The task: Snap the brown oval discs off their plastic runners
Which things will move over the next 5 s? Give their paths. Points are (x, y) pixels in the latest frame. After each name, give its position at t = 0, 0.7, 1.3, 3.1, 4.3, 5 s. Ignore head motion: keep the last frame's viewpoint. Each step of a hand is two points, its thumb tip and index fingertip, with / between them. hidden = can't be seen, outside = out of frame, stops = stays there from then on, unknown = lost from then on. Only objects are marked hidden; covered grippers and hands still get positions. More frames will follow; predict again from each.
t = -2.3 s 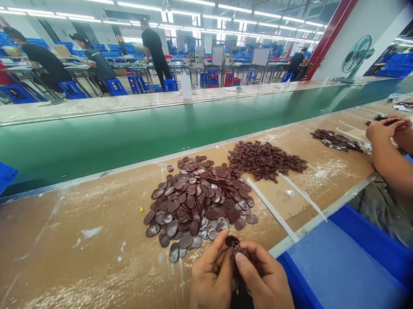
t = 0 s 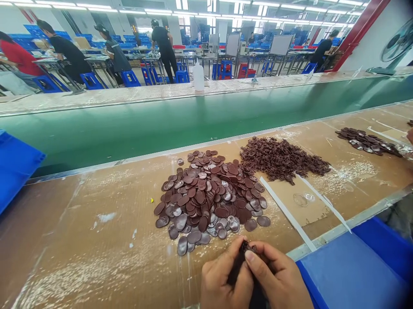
right hand: (247, 253)/(242, 259) (245, 252)/(238, 255) (244, 254)/(238, 261) (247, 245)/(252, 268) (252, 251)/(242, 251) (251, 250)/(244, 249)

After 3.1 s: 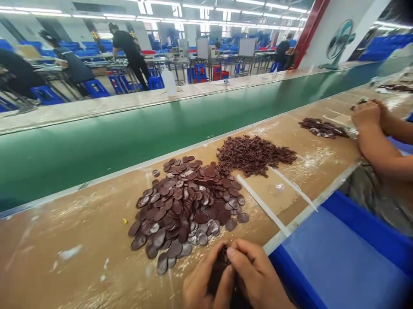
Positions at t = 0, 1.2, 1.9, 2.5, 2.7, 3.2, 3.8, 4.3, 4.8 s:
brown oval plastic disc: hidden hidden hidden (210, 248) (214, 250) (218, 251) hidden hidden hidden
small knobbly brown plastic piece: (225, 254) (225, 255) (226, 255) (203, 244) (207, 244) (211, 245) (221, 248) (223, 251) (225, 250)
left hand: (224, 264)/(221, 244) (230, 268)/(224, 246) (229, 269)/(224, 247) (198, 251)/(204, 238) (200, 251)/(206, 238) (204, 252)/(211, 239) (223, 263)/(215, 236) (227, 262)/(223, 241) (227, 261)/(222, 241)
right hand: (227, 246)/(234, 268) (233, 251)/(228, 251) (232, 249)/(229, 249) (222, 252)/(219, 268) (221, 258)/(218, 273) (224, 252)/(222, 268) (225, 245)/(224, 263) (227, 242)/(232, 265) (228, 241)/(233, 265)

